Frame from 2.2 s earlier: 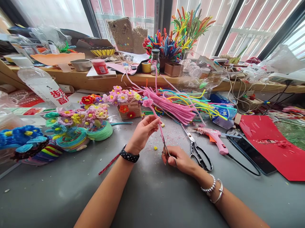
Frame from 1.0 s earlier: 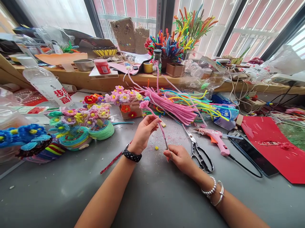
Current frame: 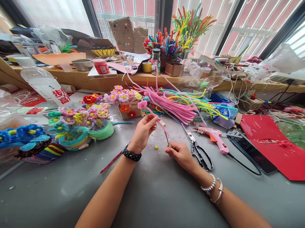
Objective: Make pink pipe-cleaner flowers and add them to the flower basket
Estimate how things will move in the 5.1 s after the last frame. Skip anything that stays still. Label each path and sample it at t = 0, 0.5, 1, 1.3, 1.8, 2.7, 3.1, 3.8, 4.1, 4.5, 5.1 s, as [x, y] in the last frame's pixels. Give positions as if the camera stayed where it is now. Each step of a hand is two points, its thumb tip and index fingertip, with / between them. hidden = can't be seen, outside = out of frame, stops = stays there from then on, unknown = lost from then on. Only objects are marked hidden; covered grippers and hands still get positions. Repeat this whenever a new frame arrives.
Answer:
pink pipe-cleaner flower with stem: [154, 116] [160, 118] [156, 116] [158, 118] [158, 118] [161, 120] stops
small metal scissors: [169, 146] [167, 146] [169, 146] [167, 144] [169, 145] [177, 137] [178, 138] [166, 150] stops
left hand: [158, 119]/[157, 117] [164, 122]/[163, 121] [160, 120]/[159, 119] [162, 121]/[161, 121] [163, 123]/[161, 123] [165, 126]/[166, 124] [164, 120]/[166, 125] [165, 121]/[163, 129] [166, 122]/[165, 130] [162, 119]/[164, 121] [163, 121]/[163, 123]
right hand: [166, 148]/[171, 158] [168, 152]/[167, 160] [165, 148]/[171, 157] [169, 152]/[168, 159] [166, 149]/[170, 158] [170, 141]/[168, 147] [169, 142]/[169, 149] [160, 159]/[166, 161] [159, 155]/[170, 159] [158, 154]/[174, 158] [165, 156]/[168, 162]

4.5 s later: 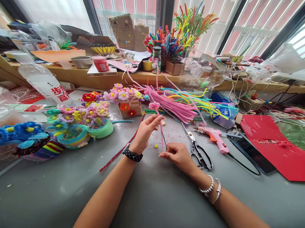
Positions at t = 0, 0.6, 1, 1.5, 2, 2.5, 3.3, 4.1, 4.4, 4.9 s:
pink pipe-cleaner flower with stem: [160, 119] [161, 121] [160, 121] [159, 121] [159, 122] [159, 122] [161, 124] [164, 122] [173, 123] [175, 125]
small metal scissors: [166, 147] [166, 148] [167, 146] [167, 145] [165, 147] [166, 146] [167, 143] [168, 145] [172, 141] [173, 141]
left hand: [162, 118]/[164, 120] [163, 120]/[163, 122] [161, 119]/[161, 121] [161, 118]/[161, 120] [161, 119]/[160, 122] [162, 119]/[161, 121] [162, 120]/[163, 121] [165, 121]/[167, 122] [176, 134]/[171, 139] [176, 136]/[170, 142]
right hand: [158, 154]/[174, 157] [165, 155]/[167, 162] [164, 151]/[168, 161] [163, 150]/[168, 159] [162, 151]/[168, 159] [162, 149]/[166, 160] [166, 148]/[165, 159] [161, 148]/[170, 155] [167, 142]/[171, 151] [176, 143]/[168, 154]

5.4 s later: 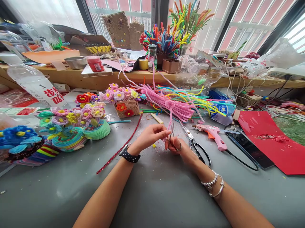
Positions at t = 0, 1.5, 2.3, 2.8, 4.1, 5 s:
left hand: [171, 133]/[165, 139] [172, 136]/[166, 141] [173, 137]/[167, 144] [172, 138]/[166, 145] [172, 137]/[164, 144] [172, 139]/[164, 146]
right hand: [175, 138]/[168, 151] [169, 142]/[169, 153] [177, 134]/[173, 149] [171, 140]/[168, 153] [168, 142]/[169, 151] [171, 141]/[171, 152]

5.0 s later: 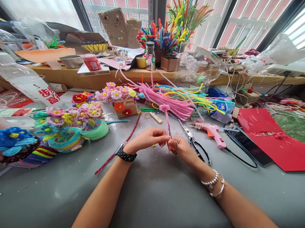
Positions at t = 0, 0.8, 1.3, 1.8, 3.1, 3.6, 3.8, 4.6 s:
pink pipe-cleaner flower with stem: [168, 124] [169, 125] [171, 126] [172, 126] [165, 128] stops
left hand: [171, 138]/[163, 145] [172, 140]/[164, 148] [172, 141]/[165, 150] [172, 140]/[166, 148] [169, 134]/[164, 139] [169, 136]/[163, 141] stops

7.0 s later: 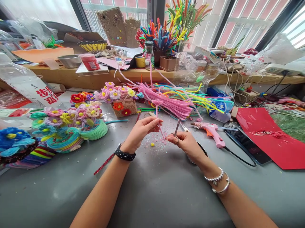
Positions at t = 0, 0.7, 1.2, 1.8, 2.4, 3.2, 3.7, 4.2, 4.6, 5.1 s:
pink pipe-cleaner flower with stem: [157, 118] [154, 116] [154, 117] [154, 117] [149, 114] [154, 115] [151, 114] [158, 117] [153, 114] [160, 116]
small metal scissors: [176, 132] [166, 140] [164, 143] [164, 143] [168, 144] [166, 143] stops
left hand: [160, 121]/[162, 123] [157, 119]/[159, 118] [157, 119]/[158, 119] [158, 119]/[159, 119] [152, 116]/[153, 114] [158, 119]/[160, 119] [155, 117]/[156, 115] [161, 121]/[163, 121] [157, 118]/[159, 116] [163, 122]/[165, 121]
right hand: [167, 138]/[167, 143] [172, 145]/[163, 156] [170, 154]/[164, 164] [167, 154]/[165, 164] [164, 150]/[175, 156] [165, 151]/[170, 160] [169, 148]/[167, 159] [167, 150]/[166, 161] [164, 148]/[169, 156] [167, 150]/[166, 160]

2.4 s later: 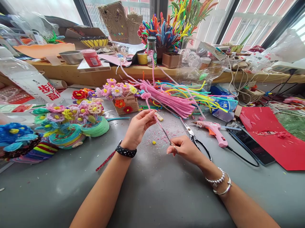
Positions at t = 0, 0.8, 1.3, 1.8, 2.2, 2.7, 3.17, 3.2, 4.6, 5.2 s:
pink pipe-cleaner flower with stem: [152, 111] [156, 112] [153, 111] [160, 114] [156, 111] [162, 114] [155, 111] stops
left hand: [155, 113]/[155, 112] [160, 117]/[162, 116] [157, 115]/[158, 113] [163, 119]/[165, 118] [159, 115]/[162, 114] [165, 120]/[168, 119] [159, 116]/[162, 115] stops
right hand: [166, 148]/[177, 154] [168, 149]/[171, 159] [172, 146]/[169, 157] [169, 148]/[168, 159] [166, 146]/[171, 155] [169, 148]/[168, 158] [167, 144]/[172, 154] [168, 145]/[171, 155] [163, 148]/[177, 152] [163, 146]/[174, 153]

